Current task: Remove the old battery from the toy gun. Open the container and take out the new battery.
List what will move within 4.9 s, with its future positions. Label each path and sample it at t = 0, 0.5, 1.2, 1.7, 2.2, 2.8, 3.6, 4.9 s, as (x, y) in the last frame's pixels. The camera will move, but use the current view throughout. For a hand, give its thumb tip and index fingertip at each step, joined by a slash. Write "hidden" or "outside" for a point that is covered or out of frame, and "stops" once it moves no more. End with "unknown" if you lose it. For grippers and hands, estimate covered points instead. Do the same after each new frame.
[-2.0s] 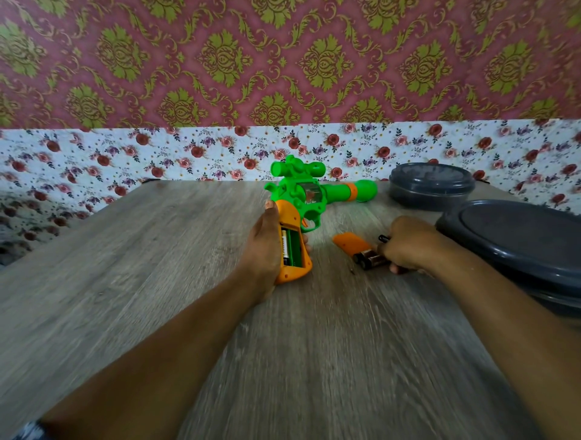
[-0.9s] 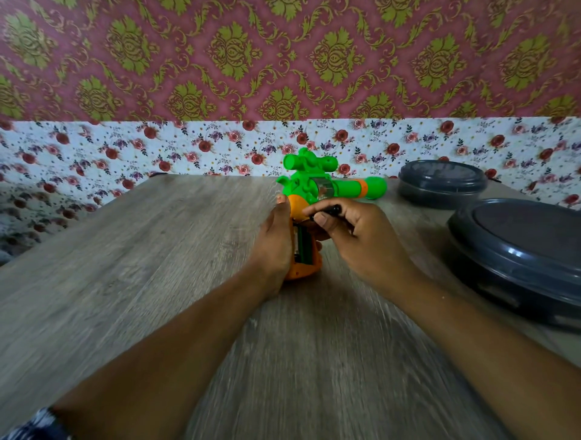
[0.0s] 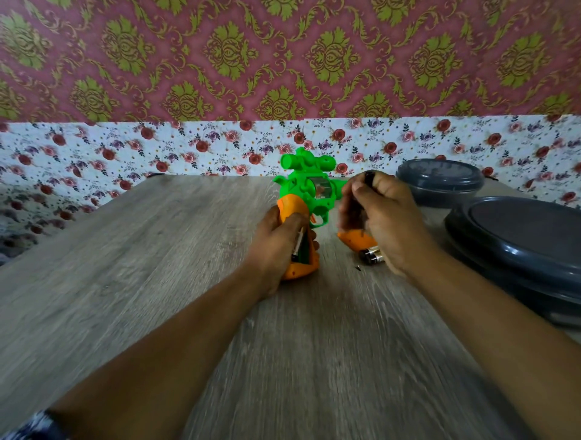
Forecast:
green and orange toy gun: (305, 196) (307, 194) (304, 201) (298, 211) (291, 212) stops
small black screwdriver: (368, 181) (327, 224) (394, 232) (402, 241) (350, 259) (344, 303) (363, 303) (363, 303)
black and gold AA battery: (299, 243) (302, 241) (380, 260) (389, 261) hidden hidden (389, 259) (389, 259)
small round gray container: (438, 191) (438, 191) (438, 191) (438, 191) (438, 191) (438, 191) (445, 181) (308, 178)
small round gray lid: (439, 172) (439, 172) (439, 172) (439, 172) (439, 172) (439, 172) (451, 155) (307, 130)
left hand: (304, 214)/(307, 213) (306, 201)/(308, 212) (294, 203)/(299, 215) (290, 215)/(275, 240) (283, 222)/(265, 234) (277, 200)/(264, 183) (432, 181)/(421, 175) (303, 198)/(256, 107)
right hand: (352, 183)/(340, 193) (298, 231)/(306, 232) (371, 248)/(387, 240) (381, 248)/(398, 258) (346, 264)/(341, 256) (344, 309)/(337, 295) (469, 185)/(475, 171) (368, 188)/(351, 154)

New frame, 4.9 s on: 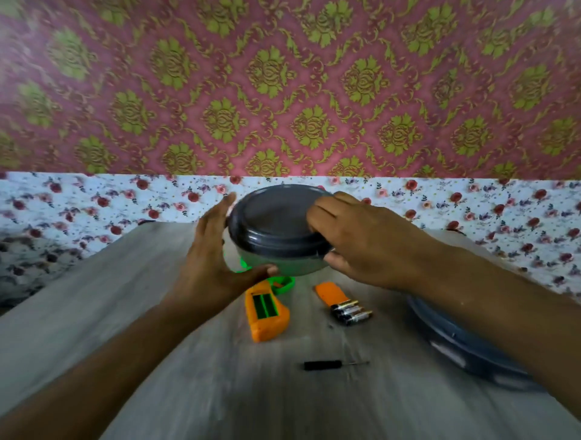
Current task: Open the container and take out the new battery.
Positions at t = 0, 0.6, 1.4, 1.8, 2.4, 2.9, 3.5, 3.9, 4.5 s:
small round gray container: (283, 251) (147, 317) (158, 321) (159, 323) (166, 319) (164, 314) stops
small round gray lid: (282, 216) (165, 277) (174, 284) (178, 282) (167, 260) (171, 262) (166, 259) stops
left hand: (278, 272)/(241, 191) (166, 354)/(101, 242) (165, 355)/(96, 257) (170, 355)/(104, 259) (169, 356)/(104, 259) (175, 350)/(97, 258) (166, 350)/(91, 257) (159, 320)/(95, 250) (323, 300)/(348, 269)
right hand: (334, 262)/(318, 235) (188, 331)/(190, 303) (172, 329)/(180, 294) (169, 317)/(181, 290) (159, 277)/(167, 252) (154, 268)/(159, 254) (155, 242)/(165, 249) (330, 283)/(322, 291) (331, 314)/(365, 303)

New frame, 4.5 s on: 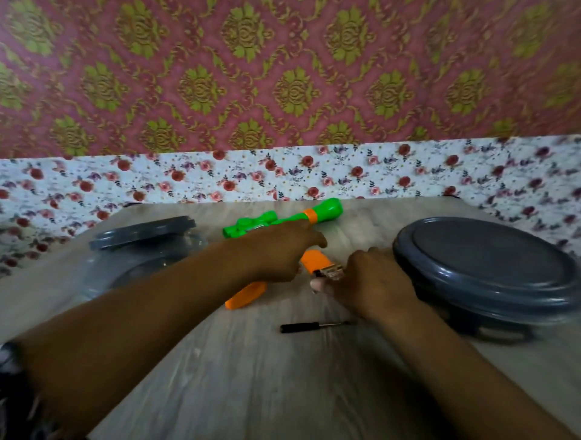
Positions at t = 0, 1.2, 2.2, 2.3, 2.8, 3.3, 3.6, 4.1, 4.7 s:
black and gold AA battery: hidden (302, 259) hidden hidden (177, 271) (177, 271) hidden hidden hidden
black and gold AA battery: (333, 274) (297, 256) hidden hidden hidden hidden hidden hidden hidden
black and gold AA battery: (327, 269) (236, 235) (147, 279) (151, 278) (145, 281) (145, 281) hidden hidden hidden
small round gray container: (141, 269) (141, 269) (141, 269) (141, 269) (141, 269) (123, 284) (118, 293) stops
small round gray lid: (143, 232) (143, 232) (143, 232) (143, 232) (144, 231) (138, 234) (129, 249) (142, 248) (142, 251)
left hand: (303, 265)/(329, 233) (241, 254)/(257, 206) (146, 263)/(145, 264) (144, 260)/(146, 257) (99, 226)/(77, 234) (35, 223)/(57, 243) (17, 219)/(79, 231) (100, 229)/(117, 241) (106, 238)/(101, 247)
right hand: (309, 277)/(347, 267) (281, 265)/(303, 251) (152, 278)/(181, 264) (147, 281)/(183, 262) (155, 232)/(146, 203) (144, 237)/(139, 215) (152, 273)/(154, 250) (127, 308)/(134, 239) (131, 303)/(138, 253)

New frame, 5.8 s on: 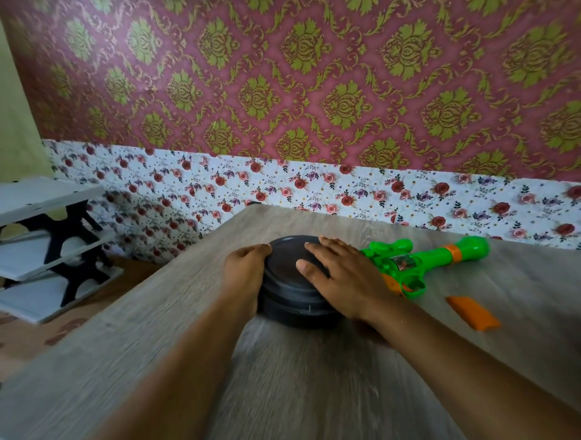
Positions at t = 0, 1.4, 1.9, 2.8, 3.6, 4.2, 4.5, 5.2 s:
small round gray container: (303, 301) outside outside outside stops
small round gray lid: (304, 264) outside outside outside stops
left hand: (270, 243)/(276, 249) (567, 236)/(574, 239) (560, 253)/(554, 252) outside outside outside outside outside
right hand: (297, 262)/(303, 239) outside outside outside outside outside outside outside

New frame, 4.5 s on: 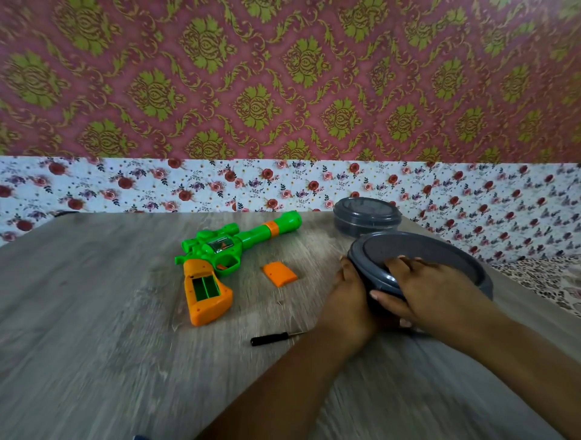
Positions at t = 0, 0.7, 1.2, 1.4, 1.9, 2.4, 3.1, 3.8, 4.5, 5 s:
large round gray lid: (419, 261) (401, 224) (395, 233) (395, 235) (399, 237) (404, 238) stops
black-tipped AA battery: hidden hidden hidden hidden hidden hidden hidden (396, 289) (398, 266) (399, 263)
pair of black-tipped AA batteries: hidden hidden hidden hidden hidden hidden hidden hidden (441, 298) (419, 291)
left hand: (401, 310)/(349, 250) (408, 318)/(345, 242) (410, 322)/(372, 254) (413, 322)/(372, 251) (414, 319)/(367, 245) (420, 290)/(387, 263) (374, 289)/(370, 285) (390, 289)/(382, 279) (395, 269)/(388, 273) (397, 268)/(390, 268)
right hand: (365, 286)/(375, 256) (381, 227)/(384, 217) (382, 235)/(387, 232) (377, 242)/(381, 235) (396, 246)/(395, 235) (420, 256)/(415, 246) (432, 302)/(431, 303) (425, 300)/(421, 292) (419, 289)/(414, 295) (417, 317)/(403, 308)

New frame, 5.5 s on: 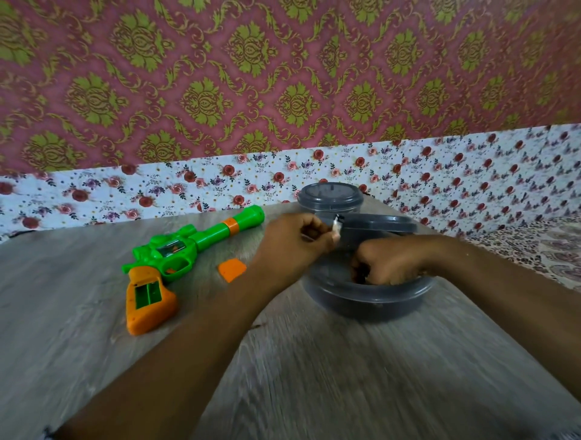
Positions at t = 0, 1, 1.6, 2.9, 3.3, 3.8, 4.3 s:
black-tipped AA battery: (338, 226) (250, 282) (231, 269) (237, 307) (240, 314) stops
pair of black-tipped AA batteries: (364, 271) (358, 266) (335, 241) (257, 305) stops
left hand: (336, 232)/(331, 235) (253, 291)/(253, 289) (237, 277)/(236, 273) (243, 301)/(240, 285) (245, 305)/(248, 285) (239, 299)/(242, 279) (332, 342)/(326, 275)
right hand: (364, 295)/(357, 293) (368, 286)/(355, 285) (328, 262)/(331, 255) (255, 290)/(249, 280) (273, 289)/(254, 278) (255, 272)/(256, 276) (366, 243)/(362, 214)

